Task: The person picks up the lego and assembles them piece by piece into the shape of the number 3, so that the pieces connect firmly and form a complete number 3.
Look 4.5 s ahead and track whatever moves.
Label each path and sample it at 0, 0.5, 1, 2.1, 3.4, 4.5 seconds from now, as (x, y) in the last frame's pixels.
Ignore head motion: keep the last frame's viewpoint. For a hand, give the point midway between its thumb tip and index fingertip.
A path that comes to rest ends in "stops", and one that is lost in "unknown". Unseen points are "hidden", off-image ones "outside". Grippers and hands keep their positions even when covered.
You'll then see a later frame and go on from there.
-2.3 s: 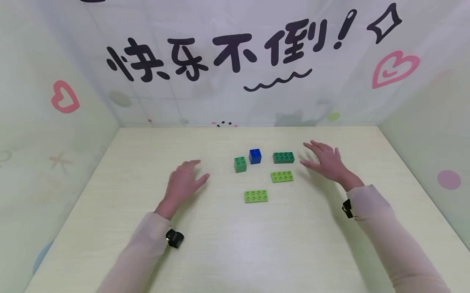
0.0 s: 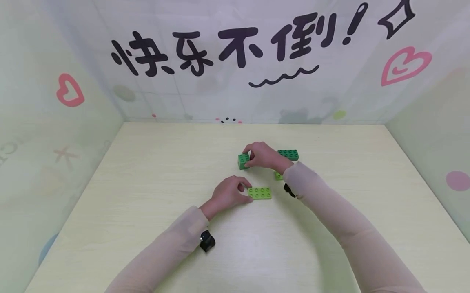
green square lego brick: (244, 161) (247, 160) (253, 161) (270, 173) (269, 188) (268, 189)
right hand: (237, 160) (240, 159) (246, 160) (264, 174) (262, 189) (262, 191)

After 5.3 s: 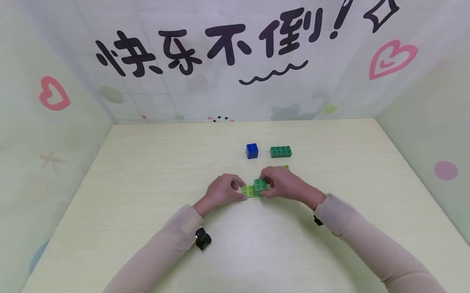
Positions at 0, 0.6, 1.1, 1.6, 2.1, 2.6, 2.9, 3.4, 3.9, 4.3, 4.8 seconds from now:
right hand: (254, 188) (255, 188) (257, 181) (271, 162) (279, 154) (281, 149) (280, 150) stops

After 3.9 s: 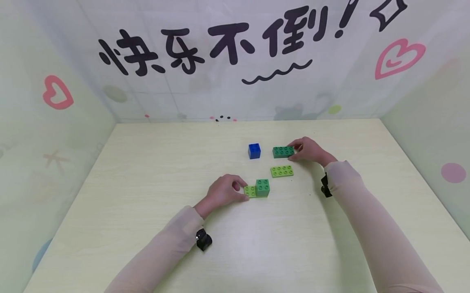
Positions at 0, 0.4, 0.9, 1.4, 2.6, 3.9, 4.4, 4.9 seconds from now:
long dark green lego brick: (283, 151) (284, 151) (284, 152) (286, 150) (276, 161) (259, 181) stops
right hand: (282, 153) (282, 153) (282, 153) (285, 152) (275, 164) (258, 184) stops

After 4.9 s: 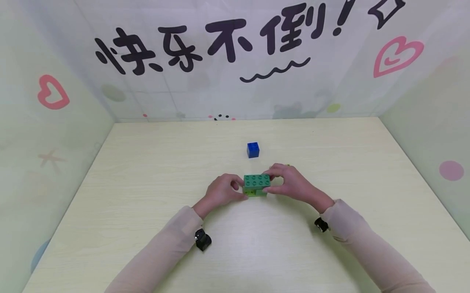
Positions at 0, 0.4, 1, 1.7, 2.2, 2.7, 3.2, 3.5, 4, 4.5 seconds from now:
right hand: (255, 185) (254, 185) (255, 185) (254, 186) (256, 184) (263, 170) (259, 154) (254, 146) (249, 145) (245, 147)

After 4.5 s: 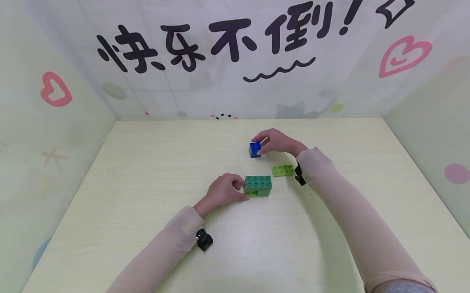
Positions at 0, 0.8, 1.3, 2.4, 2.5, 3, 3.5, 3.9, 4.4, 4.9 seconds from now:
blue square lego brick: (255, 150) (256, 149) (261, 148) (266, 156) (266, 157) (267, 165) (269, 172) (269, 175) stops
right hand: (248, 147) (248, 147) (252, 148) (258, 154) (257, 156) (259, 164) (261, 170) (260, 173) (260, 176) (259, 177)

